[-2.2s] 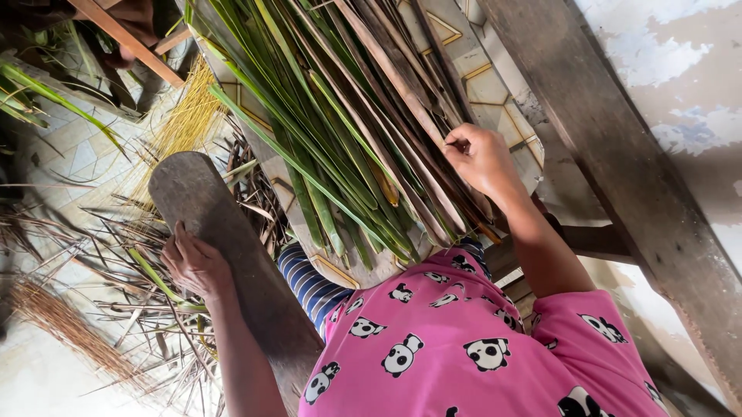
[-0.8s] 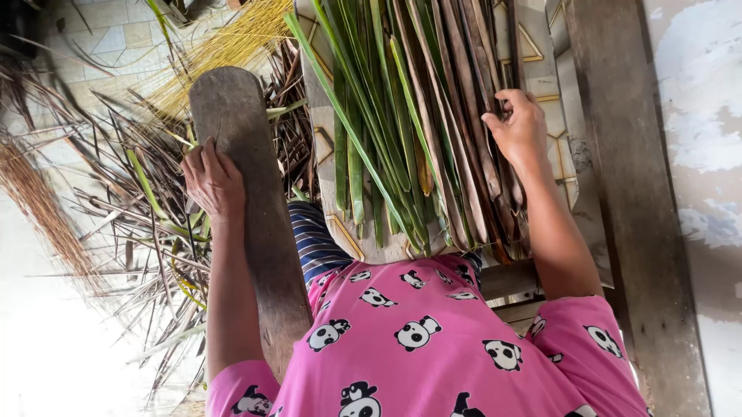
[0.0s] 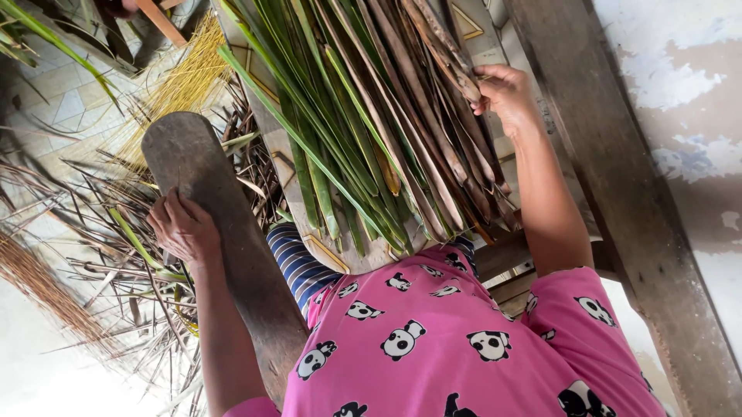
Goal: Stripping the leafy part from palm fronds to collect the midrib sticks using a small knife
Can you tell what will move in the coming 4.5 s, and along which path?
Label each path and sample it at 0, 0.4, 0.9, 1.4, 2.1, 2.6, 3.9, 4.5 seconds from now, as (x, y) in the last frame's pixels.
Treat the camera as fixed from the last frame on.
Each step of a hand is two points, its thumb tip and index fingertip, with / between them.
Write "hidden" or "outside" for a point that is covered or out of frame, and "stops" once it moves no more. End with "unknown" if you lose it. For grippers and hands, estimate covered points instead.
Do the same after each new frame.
small knife with dark handle: hidden hidden hidden hidden hidden hidden (176, 203) (242, 310)
dried brown palm leaflet with thin midrib: hidden hidden (452, 46) (453, 34) (472, 55) (465, 68) (155, 175) (111, 206)
dried brown palm leaflet with wide pale end: (435, 41) (435, 50) (406, 50) stops
left hand: (178, 196)/(173, 189) (178, 196)/(175, 191) (180, 195)/(176, 189) (180, 194)/(176, 189) (180, 196)/(176, 191) (180, 202)/(176, 197) (181, 200)/(168, 184) (222, 293)/(219, 269)
right hand: (476, 88)/(470, 73) (473, 97)/(467, 82) (469, 139)/(477, 134) (484, 117)/(492, 112) (498, 114)/(496, 111) (512, 174)/(504, 160) (339, 191)/(337, 194) (264, 217)/(271, 223)

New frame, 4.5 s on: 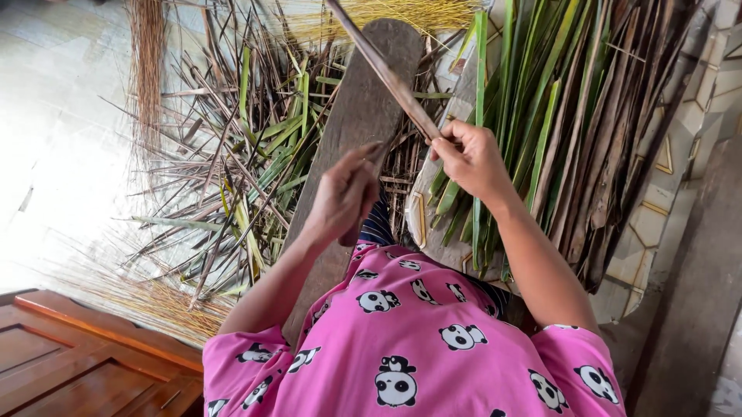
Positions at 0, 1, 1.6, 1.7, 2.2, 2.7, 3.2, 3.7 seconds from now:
small knife with dark handle: (364, 195) (377, 209) (367, 192) (363, 186) (304, 139) (248, 107) (214, 77) (166, 76)
dried brown palm leaflet with thin midrib: (357, 41) (290, 71) (285, 77) (293, 75) (314, 101) (333, 125) (369, 134) (419, 157)
left hand: (364, 169)/(379, 151) (384, 174)/(396, 154) (374, 161)/(378, 150) (370, 154)/(374, 143) (307, 106)/(309, 97) (247, 79)/(250, 71) (217, 53)/(215, 47) (164, 53)/(165, 41)
right hand: (434, 147)/(434, 156) (411, 159)/(414, 163) (405, 177)/(410, 180) (407, 180)/(410, 183) (435, 206)/(439, 209) (499, 242)/(499, 240) (583, 267)/(588, 262) (648, 289)/(653, 285)

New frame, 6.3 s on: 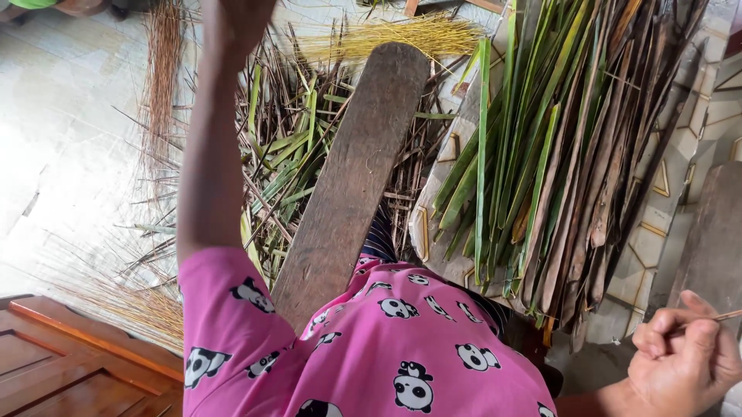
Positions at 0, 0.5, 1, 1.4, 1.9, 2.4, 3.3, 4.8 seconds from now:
small knife with dark handle: hidden (262, 85) (297, 191) (394, 230) (393, 229) (393, 235) (382, 221) (254, 120)
dried brown palm leaflet with thin midrib: (728, 315) (707, 223) (493, 135) (410, 97) (405, 124) (396, 127) (383, 104) (411, 194)
right hand: (707, 317)/(685, 301) (630, 283)/(628, 261) (514, 248)/(501, 228) (451, 235)/(440, 226) (442, 221)/(437, 210) (438, 220)/(436, 206) (425, 223)/(416, 211) (629, 364)/(605, 354)

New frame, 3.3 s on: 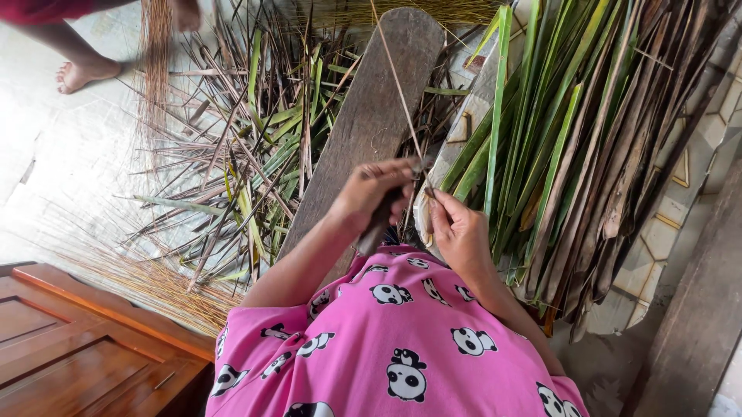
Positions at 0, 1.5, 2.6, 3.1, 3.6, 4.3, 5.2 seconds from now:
small knife with dark handle: (388, 203) (254, 88) (385, 196) (350, 172) (296, 137) (264, 112) (392, 198)
dried brown palm leaflet with thin midrib: (394, 75) (420, 174) (350, 84) (334, 86) (329, 105) (463, 168) (359, 90)
left hand: (406, 171)/(415, 158) (250, 55)/(253, 38) (403, 164)/(412, 150) (360, 136)/(367, 121) (294, 97)/(298, 83) (255, 75)/(257, 55) (412, 166)/(425, 148)
right hand: (434, 206)/(425, 193) (631, 355)/(607, 343) (434, 178)/(427, 154) (443, 196)/(434, 178) (505, 229)/(496, 212) (719, 304)/(708, 296) (526, 195)/(514, 180)

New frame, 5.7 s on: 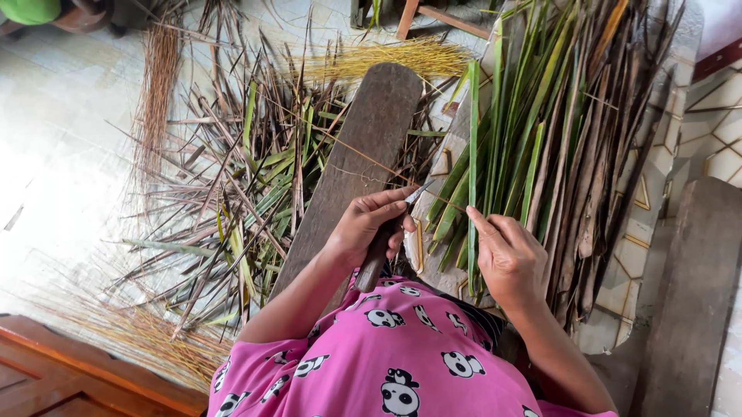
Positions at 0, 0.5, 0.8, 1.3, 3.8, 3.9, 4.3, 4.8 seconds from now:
small knife with dark handle: (386, 234) (399, 236) (405, 242) (416, 243) (253, 174) (254, 175) (344, 218) (381, 226)
dried brown palm leaflet with thin midrib: (330, 137) (340, 146) (342, 144) (358, 133) hidden (671, 260) (595, 259) (551, 236)
left hand: (405, 206)/(415, 190) (417, 210)/(428, 197) (431, 217)/(441, 211) (440, 219)/(450, 216) (266, 146)/(256, 134) (275, 150)/(251, 130) (356, 190)/(372, 180) (395, 199)/(410, 188)
right hand: (486, 225)/(468, 212) (485, 233)/(471, 219) (476, 240)/(474, 217) (475, 243)/(474, 221) unknown

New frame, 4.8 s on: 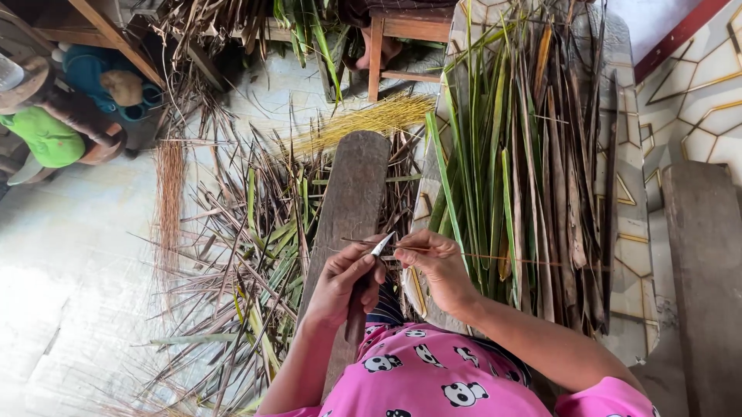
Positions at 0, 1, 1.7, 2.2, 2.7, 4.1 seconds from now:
small knife with dark handle: (363, 285) (349, 267) (296, 258) (294, 250) (256, 246) (312, 251)
dried brown palm leaflet with thin midrib: (522, 261) (469, 255) (449, 261) (450, 263) (480, 277) (457, 269)
left hand: (370, 257)/(382, 244) (350, 235)/(356, 217) (293, 226)/(296, 215) (291, 219)/(292, 208) (243, 221)/(243, 216) (304, 219)/(304, 205)
right hand: (396, 254)/(398, 249) (391, 233)/(384, 232) (402, 249)/(391, 252) (402, 252)/(392, 255) (414, 258)/(405, 260) (398, 250)/(388, 252)

